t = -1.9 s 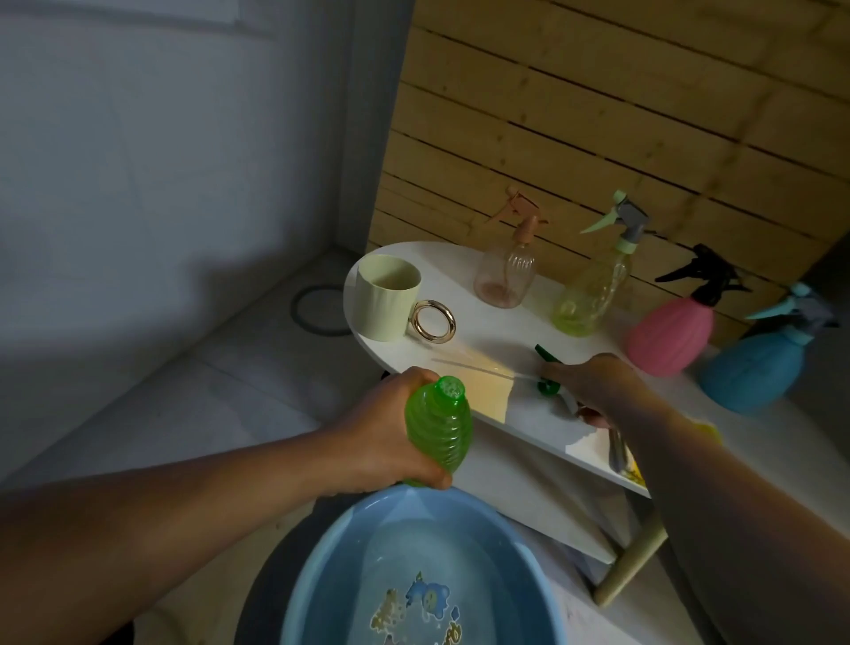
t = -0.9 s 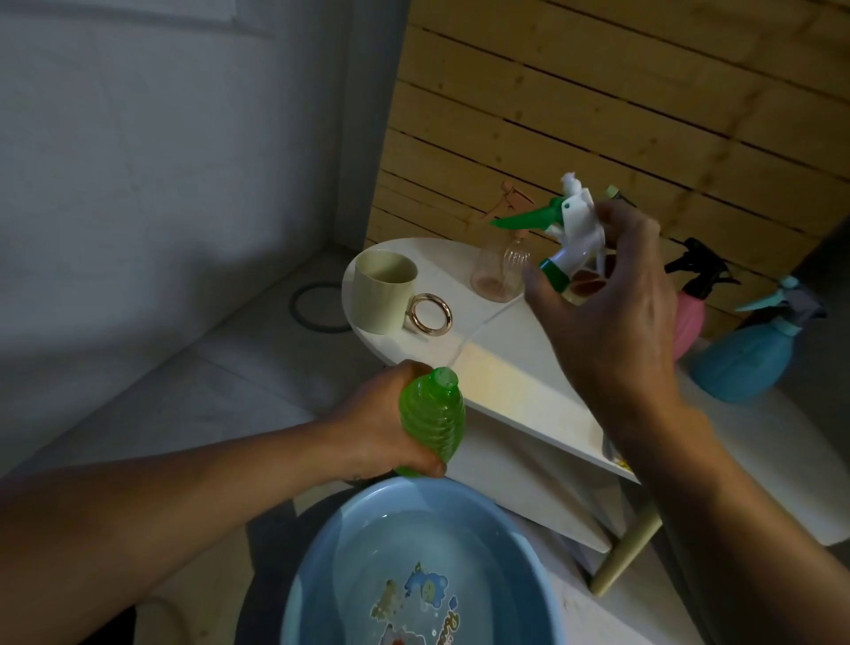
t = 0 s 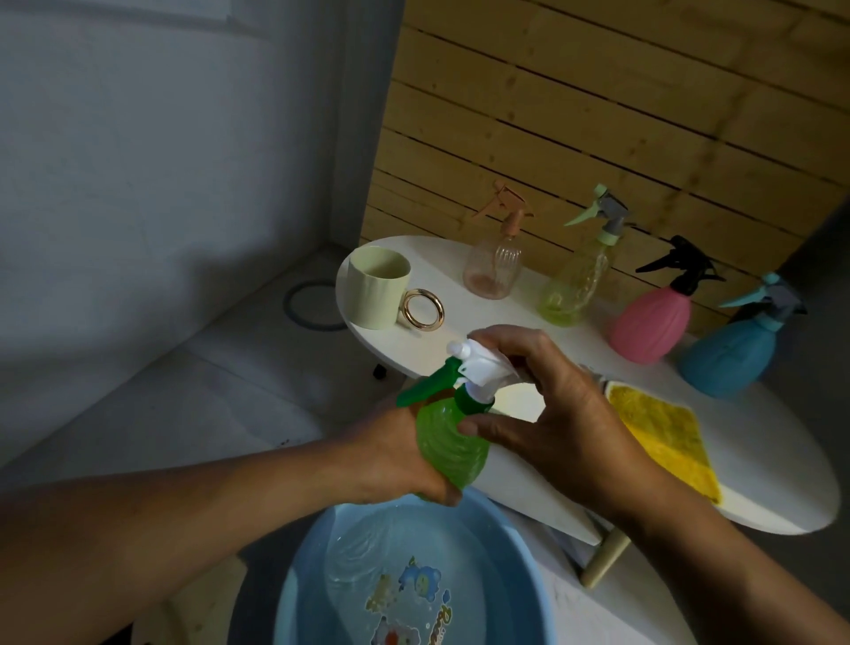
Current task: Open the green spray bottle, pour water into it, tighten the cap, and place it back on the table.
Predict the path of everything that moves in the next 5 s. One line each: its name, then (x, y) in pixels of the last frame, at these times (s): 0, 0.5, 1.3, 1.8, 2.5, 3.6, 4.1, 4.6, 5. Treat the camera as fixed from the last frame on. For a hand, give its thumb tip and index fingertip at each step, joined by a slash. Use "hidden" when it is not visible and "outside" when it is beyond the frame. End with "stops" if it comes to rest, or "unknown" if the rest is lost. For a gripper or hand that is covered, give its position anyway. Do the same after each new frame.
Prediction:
green ribbed spray bottle body: (452, 443) (461, 458) (483, 433) (531, 346) (529, 351) (527, 357) (528, 358) (531, 358) (534, 363)
white spray head with green trigger: (475, 370) (479, 396) (510, 343) (558, 268) (552, 277) (551, 284) (555, 289) stops
left hand: (454, 498)/(466, 423) (462, 502)/(472, 442) (488, 480)/(493, 400) (549, 379)/(546, 319) (573, 383)/(529, 298) (527, 384)/(541, 319) (546, 392)/(542, 330) (540, 390)/(542, 331) (558, 398)/(550, 331)
right hand: (466, 422)/(475, 337) (489, 430)/(467, 369) (497, 400)/(531, 320) (554, 302)/(581, 257) (543, 310)/(585, 269) (541, 307)/(593, 268) (550, 308)/(609, 263) (546, 314)/(619, 255) (560, 303)/(576, 266)

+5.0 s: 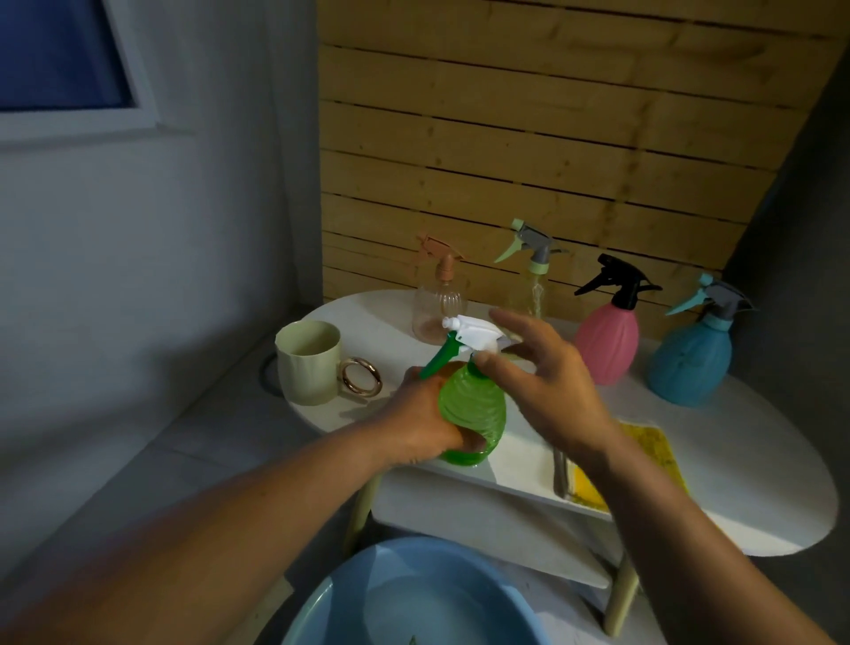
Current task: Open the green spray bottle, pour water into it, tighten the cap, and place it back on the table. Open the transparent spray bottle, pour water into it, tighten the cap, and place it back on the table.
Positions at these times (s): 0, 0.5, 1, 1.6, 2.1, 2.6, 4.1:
green ribbed spray bottle body: (471, 414) (453, 324) (369, 235) (362, 289) stops
white spray head with green trigger: (471, 335) (450, 225) (359, 148) (355, 226) stops
transparent ribbed spray bottle body: (436, 311) (436, 311) (436, 311) (436, 311) (436, 311) (436, 311) (422, 478)
copper-pink spray head with tube: (441, 254) (441, 254) (441, 254) (441, 254) (441, 254) (436, 250) (499, 405)
left hand: (498, 449)/(485, 375) (463, 356)/(461, 302) (372, 257)/(373, 215) (362, 307)/(369, 277) (362, 308)/(368, 276) (350, 308)/(358, 292) (415, 538)/(422, 414)
right hand: (475, 353)/(488, 310) (456, 231)/(465, 227) (367, 154)/(378, 154) (359, 231)/(367, 227) (354, 213)/(379, 221) (436, 264)/(446, 256) (453, 451)/(469, 452)

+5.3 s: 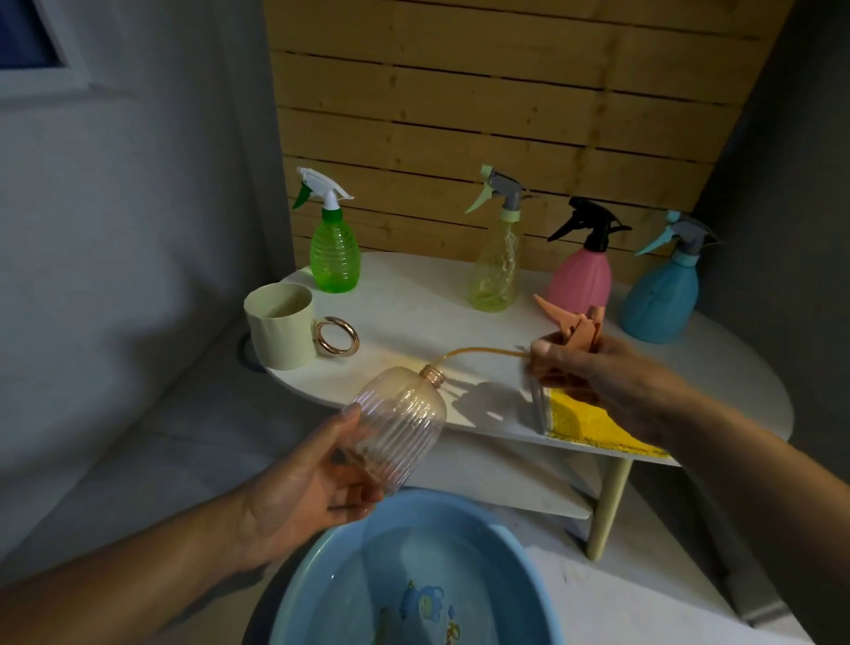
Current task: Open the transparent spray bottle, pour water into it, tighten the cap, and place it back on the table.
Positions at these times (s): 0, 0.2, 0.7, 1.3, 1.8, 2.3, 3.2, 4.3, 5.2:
transparent ribbed spray bottle body: (396, 426) (395, 429) (378, 442) (380, 462) (374, 513) (356, 518) (354, 537) (346, 545) (375, 530)
copper-pink spray head with tube: (579, 332) (581, 349) (563, 364) (530, 375) stops
pale green mug with gold ring handle: (282, 324) (282, 324) (282, 324) (282, 324) (288, 326) (408, 423) (450, 572) (424, 548) (420, 470)
left hand: (366, 413)/(395, 438) (380, 467)/(397, 443) (387, 501)/(393, 428) (379, 528)/(388, 421) (362, 578)/(364, 460) (344, 589)/(346, 487) (348, 609)/(352, 491) (327, 612)/(347, 498) (362, 599)/(370, 483)
right hand: (534, 350)/(530, 354) (545, 347)/(544, 357) (537, 351)/(594, 328) (455, 283)/(456, 284) (322, 316)/(333, 343) (451, 395)/(469, 425) (461, 583)/(463, 571) (446, 521)/(468, 542) (453, 449)/(481, 473)

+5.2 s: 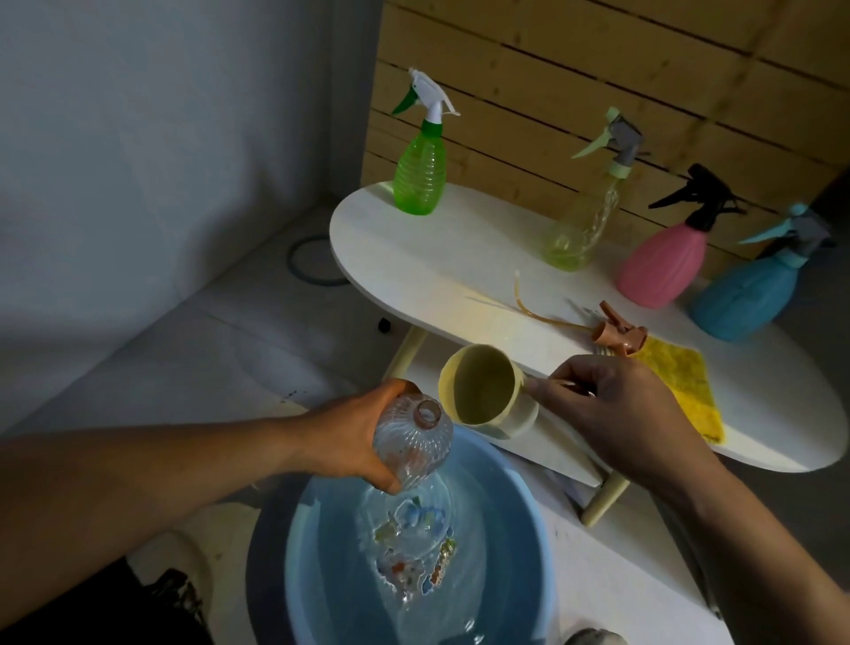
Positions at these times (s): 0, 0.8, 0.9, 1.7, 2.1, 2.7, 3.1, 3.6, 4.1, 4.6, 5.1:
pale green mug with gold ring handle: (487, 390) (481, 390) (481, 390) (483, 383) (483, 383) (484, 381) (484, 376) (482, 370) (481, 364) (476, 357) (474, 352)
left hand: (401, 490)/(422, 396) (407, 491)/(424, 393) (405, 489)/(424, 394) (409, 495)/(427, 399) (410, 495)/(428, 399) (410, 497)/(428, 397) (413, 496)/(429, 396) (415, 493)/(433, 398) (417, 491)/(436, 397) (426, 491)/(441, 394) (428, 489)/(441, 391)
right hand: (529, 376)/(548, 405) (517, 377)/(538, 398) (516, 374)/(539, 397) (516, 366)/(541, 388) (514, 370)/(537, 387) (518, 371)/(542, 388) (517, 372)/(540, 386) (517, 373)/(540, 386) (518, 371)/(538, 376) (514, 371)/(529, 373) (513, 373)/(530, 377)

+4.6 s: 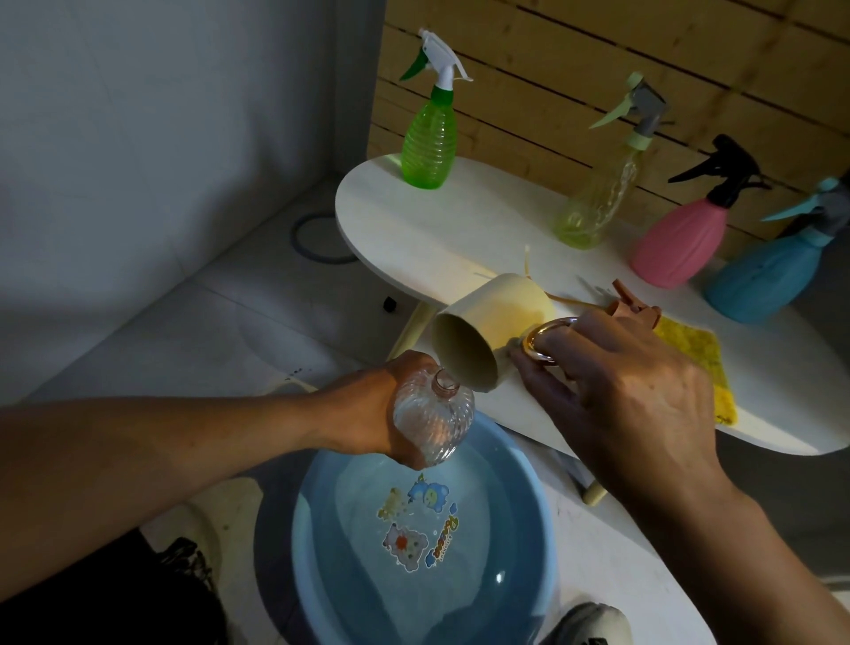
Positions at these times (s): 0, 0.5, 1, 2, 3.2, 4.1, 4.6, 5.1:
transparent ribbed spray bottle body: (433, 414) (435, 412) (416, 423) (413, 426) (404, 426) (415, 427) stops
pale green mug with gold ring handle: (490, 331) (488, 326) (491, 363) (467, 499) (486, 382) (481, 378) (482, 373) (485, 371)
left hand: (433, 468)/(449, 372) (435, 466)/(450, 369) (404, 474)/(425, 379) (405, 477)/(424, 381) (393, 476)/(414, 384) (405, 479)/(427, 381) stops
right hand: (528, 348)/(543, 350) (528, 349)/(544, 354) (531, 357)/(542, 378) (475, 509)/(475, 502) (532, 379)/(540, 400) (517, 368)/(533, 384) (516, 366)/(531, 379) (517, 361)/(535, 378)

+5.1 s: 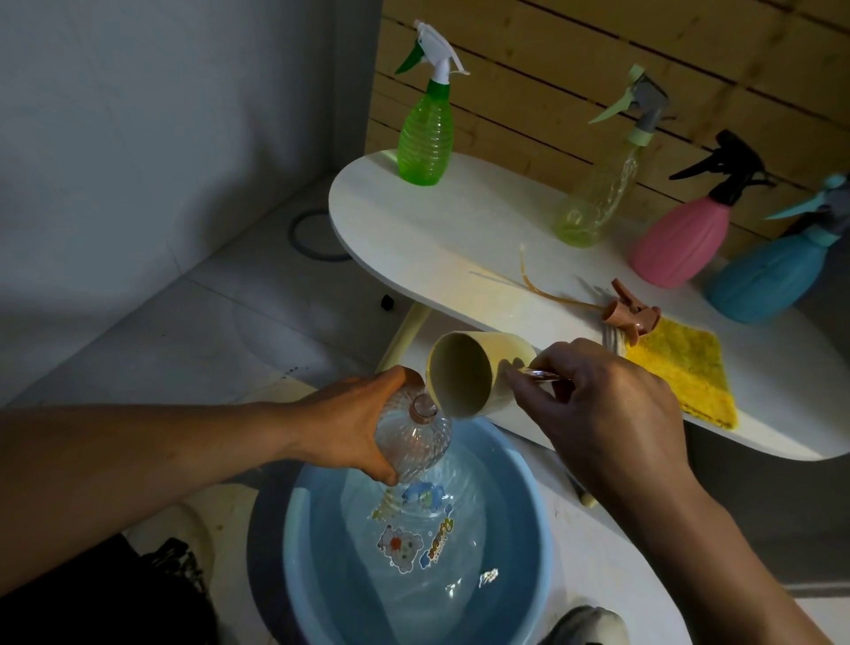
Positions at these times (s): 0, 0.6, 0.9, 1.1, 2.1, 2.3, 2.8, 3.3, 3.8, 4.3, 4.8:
transparent ribbed spray bottle body: (413, 431) (414, 433) (415, 431) (415, 431) (418, 430) (418, 429) (419, 430) (401, 446) (396, 442) (390, 440) (387, 449)
pale green mug with gold ring handle: (477, 374) (477, 369) (477, 367) (477, 364) (475, 350) (474, 347) (471, 345) (476, 412) (469, 505) (444, 486) (475, 405)
left hand: (399, 482)/(425, 387) (401, 483)/(426, 384) (403, 487)/(428, 383) (403, 485)/(425, 384) (410, 483)/(438, 387) (414, 481)/(440, 378) (410, 479)/(437, 380) (384, 492)/(423, 397) (383, 493)/(415, 400) (377, 489)/(411, 399) (368, 496)/(407, 410)
right hand: (510, 364)/(528, 382) (511, 364)/(533, 382) (511, 363)/(531, 380) (512, 365)/(533, 382) (512, 363)/(529, 377) (514, 365)/(530, 375) (514, 366)/(526, 373) (507, 407)/(526, 424) (477, 516)/(476, 510) (466, 480)/(479, 506) (514, 399)/(527, 427)

